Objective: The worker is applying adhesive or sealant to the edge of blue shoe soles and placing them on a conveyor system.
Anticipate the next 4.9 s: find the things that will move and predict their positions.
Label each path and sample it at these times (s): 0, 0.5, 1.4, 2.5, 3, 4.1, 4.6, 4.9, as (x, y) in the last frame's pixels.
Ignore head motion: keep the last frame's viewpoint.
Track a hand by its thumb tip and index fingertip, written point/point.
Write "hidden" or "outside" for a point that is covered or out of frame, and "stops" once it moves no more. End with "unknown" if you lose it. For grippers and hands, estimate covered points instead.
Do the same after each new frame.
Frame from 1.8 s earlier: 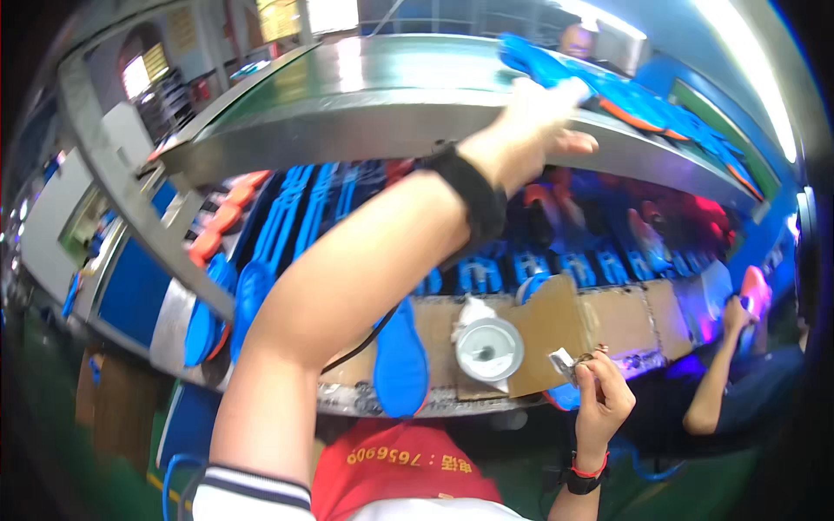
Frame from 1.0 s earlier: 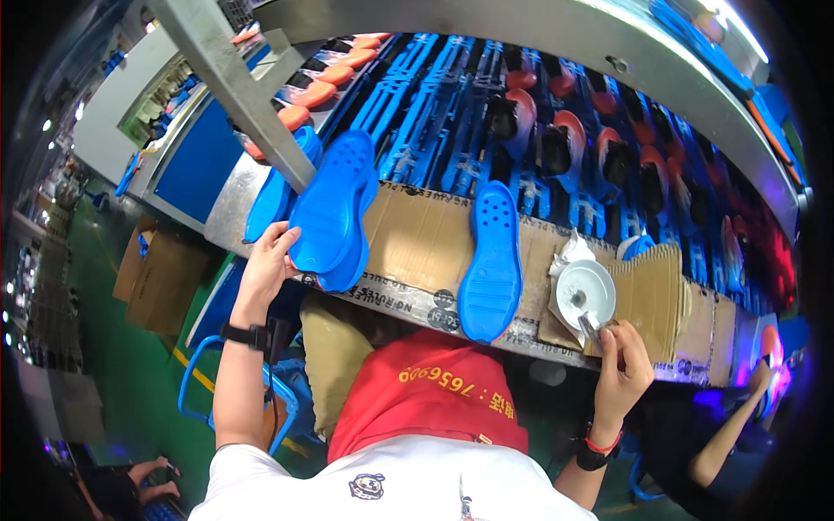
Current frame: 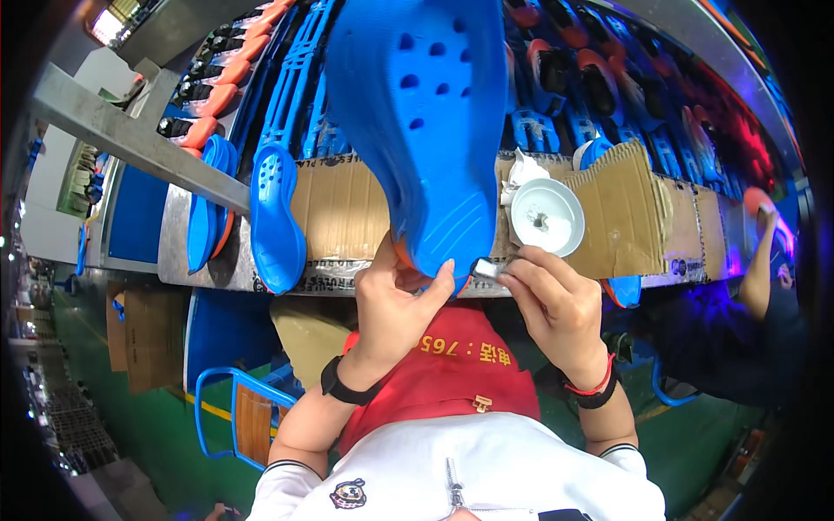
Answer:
small glue brush: (489, 270) (497, 265) (600, 259) (543, 226) (516, 254) (560, 235) (577, 247) (571, 253)
blue shoe sole: (427, 130) (442, 140) hidden hidden hidden hidden hidden hidden
blue shoe sole: (433, 217) (433, 217) (433, 217) (426, 161) (447, 118) (469, 98) outside outside
left hand: (449, 264)/(426, 232) (454, 266)/(434, 237) outside (454, 247)/(433, 197) (480, 247)/(451, 194) (491, 221)/(448, 156) outside (247, 180)/(214, 181)
right hand: (507, 280)/(516, 268) (516, 274)/(524, 262) (614, 271)/(626, 265) (554, 228)/(560, 227) (537, 262)/(544, 253) (581, 244)/(589, 236) (598, 260)/(606, 253) (596, 258)/(600, 254)

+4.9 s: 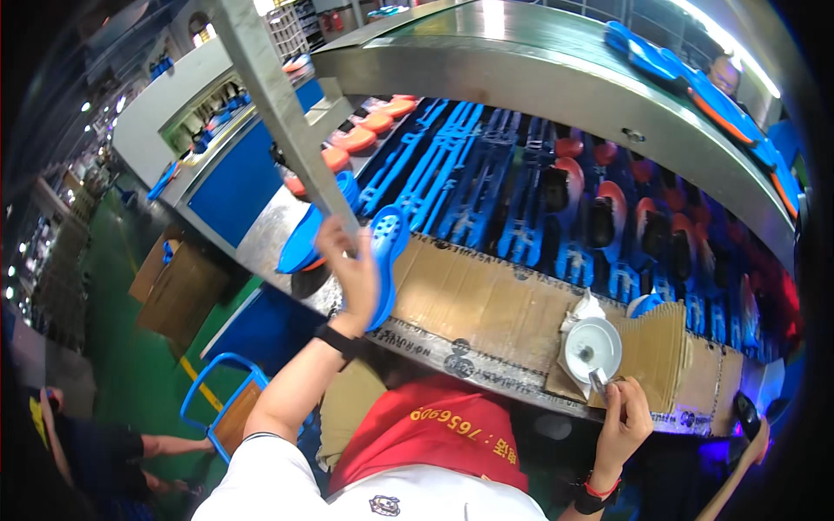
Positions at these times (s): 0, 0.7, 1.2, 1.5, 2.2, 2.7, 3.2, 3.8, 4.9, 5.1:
small glue brush: (598, 382) (575, 389) (565, 382) (570, 388) (562, 375) (526, 374) (525, 374) (541, 375) (584, 379) (581, 369)
blue shoe sole: (308, 234) (296, 246) (439, 319) (507, 311) (491, 284) (508, 256) (510, 254) (512, 255) (643, 57) (643, 57)
blue shoe sole: (319, 256) (310, 259) (461, 327) (509, 310) stops
left hand: (368, 231)/(339, 217) (274, 260)/(282, 262) (407, 369)/(402, 337) (470, 337)/(459, 322) (479, 359)/(480, 321) (496, 358)/(488, 318) (500, 357)/(489, 322) (502, 359)/(493, 324) (604, 233)/(601, 197) (466, 335)/(454, 308)
right hand: (616, 390)/(621, 388) (590, 393)/(596, 389) (581, 385)/(587, 383) (582, 394)/(588, 392) (574, 385)/(582, 381) (536, 385)/(544, 378) (539, 384)/(548, 378) (555, 384)/(565, 378) (595, 389)/(604, 387) (589, 381)/(596, 377)

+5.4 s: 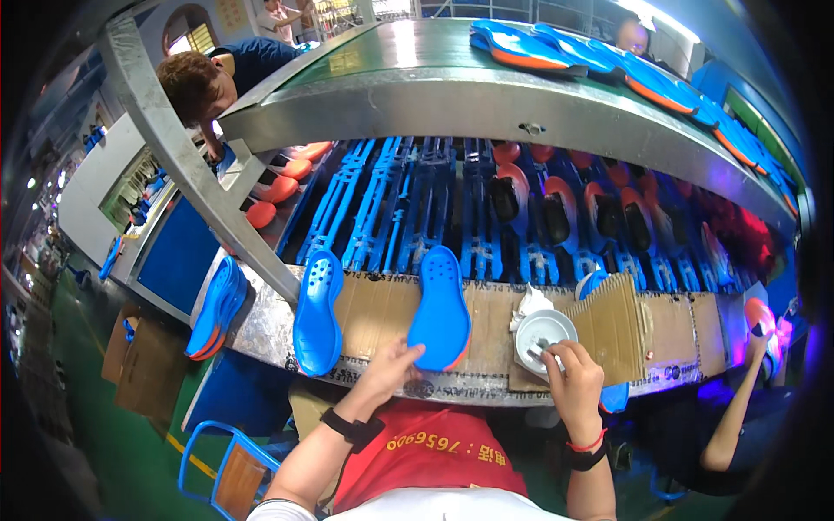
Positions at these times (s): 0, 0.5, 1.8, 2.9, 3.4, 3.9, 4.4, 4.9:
small glue brush: (538, 350) (541, 342) (504, 374) (554, 365) (539, 368) (519, 369) (487, 376) (489, 379)
blue shoe sole: (318, 314) (318, 314) (318, 314) (318, 314) (317, 312) (378, 297) (440, 267) (448, 271)
blue shoe sole: (440, 310) (469, 298) (495, 276) (463, 10) hidden hidden hidden hidden
left hand: (421, 348)/(421, 337) (443, 373)/(434, 333) (483, 364)/(469, 329) (436, 10)/(458, 20) (293, 341)/(273, 329) (396, 367)/(389, 333) (460, 366)/(447, 338) (461, 373)/(448, 345)
right hand: (548, 358)/(554, 353) (550, 345)/(553, 344) (520, 379)/(527, 370) (572, 370)/(578, 366) (558, 370)/(565, 364) (537, 374)/(544, 368) (506, 384)/(512, 375) (504, 386)/(512, 376)

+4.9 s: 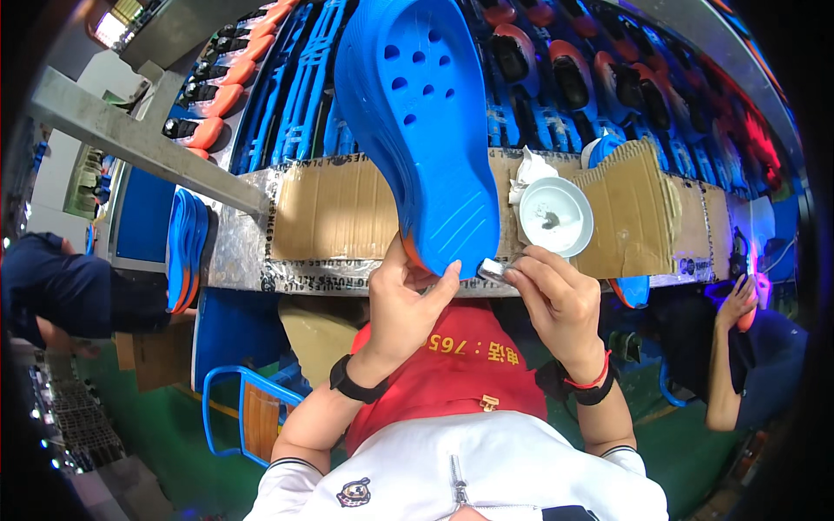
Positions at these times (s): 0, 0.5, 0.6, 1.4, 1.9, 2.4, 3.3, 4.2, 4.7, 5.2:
small glue brush: (493, 270) (546, 246) (567, 249) (570, 250) (554, 259) (552, 252) (554, 236) (559, 233) (511, 265) (513, 259)
blue shoe sole: (424, 137) (439, 104) (424, 37) outside outside outside hidden hidden hidden hidden
blue shoe sole: (182, 249) (182, 249) (182, 249) (182, 249) (194, 237) (228, 282) (402, 197) (443, 136) (459, 127) (466, 127)
blue shoe sole: (195, 255) (195, 255) (195, 255) (195, 255) (206, 243) (248, 295) (425, 220) (404, 208) stops
left hand: (457, 265)/(436, 230) (462, 239)/(432, 184) (461, 198)/(405, 113) (275, 101)/(227, 81) (169, 280)/(180, 286) (241, 348)/(235, 332) (380, 247)/(365, 238) (471, 246)/(448, 193) (481, 247)/(445, 194) (481, 247)/(451, 196)
right hand: (513, 277)/(521, 266) (566, 253)/(574, 243) (588, 253)/(598, 246) (596, 250)/(601, 255) (580, 255)/(580, 252) (572, 256)/(576, 253) (570, 236)/(576, 230) (579, 236)/(583, 230) (533, 272)/(540, 261) (532, 268)/(541, 256)

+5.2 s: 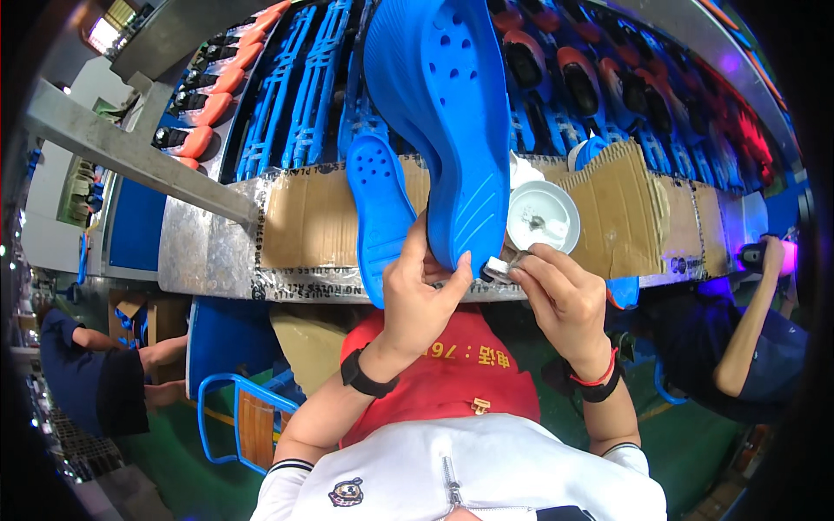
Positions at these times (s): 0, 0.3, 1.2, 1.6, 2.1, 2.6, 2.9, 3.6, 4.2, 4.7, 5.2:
small glue brush: (498, 268) (519, 261) (570, 261) (574, 271) (548, 268) (534, 277) (533, 274) (484, 274) (483, 277) (523, 257) (541, 264)
blue shoe sole: (382, 219) (382, 219) (382, 219) (382, 219) (382, 219) (390, 221) (374, 184) (429, 135) (473, 134) (469, 134) hidden
left hand: (466, 256)/(435, 207) (468, 260)/(436, 208) (400, 17)/outside unknown
right hand: (517, 277)/(526, 265) (537, 271)/(546, 261) (588, 267)/(596, 262) (587, 279)/(594, 275) (563, 276)/(570, 272) (550, 281)/(558, 275) (552, 280)/(559, 272) (503, 283)/(512, 273) (501, 284)/(508, 272) (540, 269)/(549, 259) (558, 274)/(566, 268)

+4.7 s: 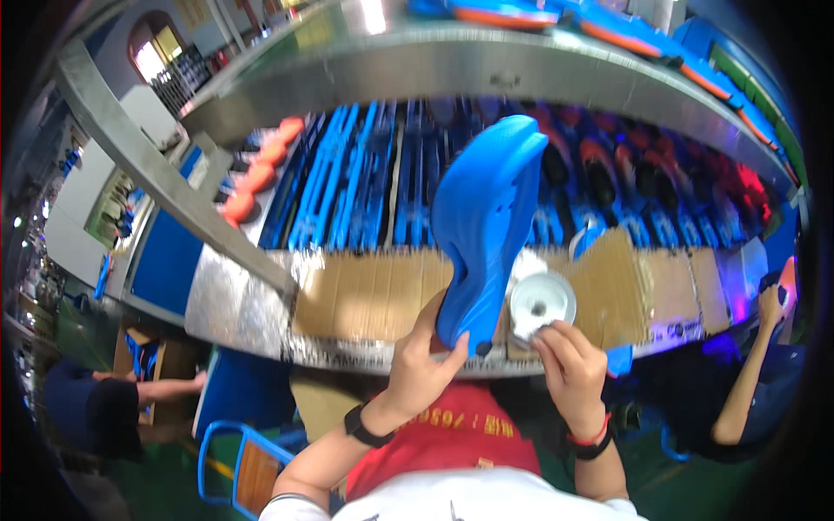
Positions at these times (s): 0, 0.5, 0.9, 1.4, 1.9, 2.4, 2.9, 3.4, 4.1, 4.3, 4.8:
small glue brush: (525, 333) (541, 339) (553, 344) (571, 347) (581, 346) (597, 340) (662, 312) hidden hidden hidden hidden
blue shoe sole: (485, 234) outside outside outside outside hidden hidden hidden hidden hidden hidden
left hand: (466, 335)/(444, 288) (365, 6)/(366, 18) outside outside outside (444, 199)/(425, 142) (403, 351)/(401, 328) (425, 364)/(429, 349) (354, 344)/(353, 331) (370, 348)/(373, 338) (381, 367)/(389, 358)
right hand: (539, 343)/(546, 334) (556, 347)/(562, 341) (568, 349)/(576, 344) (585, 355)/(594, 349) (596, 355)/(603, 350) (619, 347)/(625, 341) (675, 314)/(679, 314) (649, 331)/(660, 316) unknown

